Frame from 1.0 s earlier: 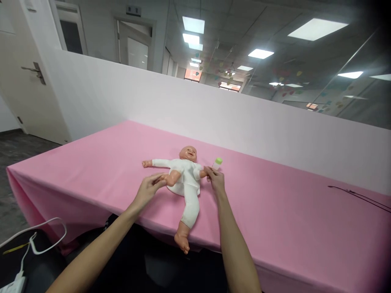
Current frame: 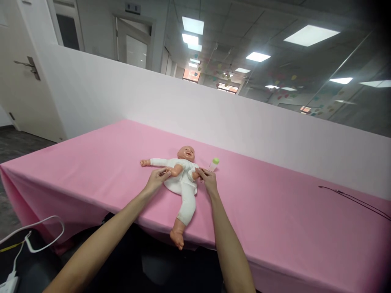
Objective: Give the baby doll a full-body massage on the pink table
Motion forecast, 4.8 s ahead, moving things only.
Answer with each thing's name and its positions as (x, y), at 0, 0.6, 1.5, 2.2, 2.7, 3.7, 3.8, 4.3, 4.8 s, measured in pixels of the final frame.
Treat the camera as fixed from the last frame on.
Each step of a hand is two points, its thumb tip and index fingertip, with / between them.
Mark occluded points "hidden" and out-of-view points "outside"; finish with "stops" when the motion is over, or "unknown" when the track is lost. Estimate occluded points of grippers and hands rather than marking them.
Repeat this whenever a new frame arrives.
left hand: (175, 171)/(176, 172) (153, 197)/(156, 191) (155, 192)/(158, 190) (143, 221)/(147, 215) (169, 176)/(172, 176) (149, 168)/(147, 161) (150, 169)/(148, 165) (156, 150)/(152, 147) (179, 159)/(179, 157)
right hand: (197, 169)/(196, 172) (213, 165)/(211, 168) (210, 165)/(209, 168) (222, 171)/(222, 175) (204, 167)/(203, 170) (180, 233)/(188, 214) (177, 240)/(188, 216) (211, 222)/(212, 211) (197, 178)/(196, 177)

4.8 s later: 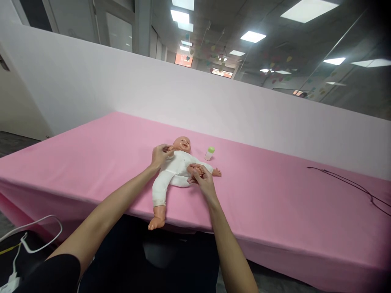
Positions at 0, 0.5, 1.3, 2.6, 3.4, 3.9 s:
left hand: (174, 150)/(173, 148) (166, 143)/(165, 141) (161, 143)/(160, 143) (166, 146)/(165, 144) (172, 151)/(172, 151) (165, 143)/(164, 142)
right hand: (193, 168)/(192, 167) (192, 196)/(189, 187) (197, 196)/(194, 189) (190, 182)/(188, 178) (187, 177)/(186, 174) (191, 186)/(188, 181)

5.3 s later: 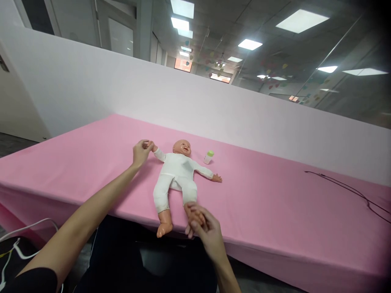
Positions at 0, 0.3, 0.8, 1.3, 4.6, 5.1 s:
baby doll in white outfit: (177, 173) (177, 174) (177, 174) (177, 174) (173, 186) (173, 181)
left hand: (153, 144)/(151, 142) (141, 152)/(141, 153) (172, 150)/(173, 148) (199, 153)/(201, 154) (169, 155)/(169, 159) unknown
right hand: (190, 218)/(189, 207) (181, 250)/(182, 227) (215, 203)/(211, 202) (202, 162)/(202, 169) unknown

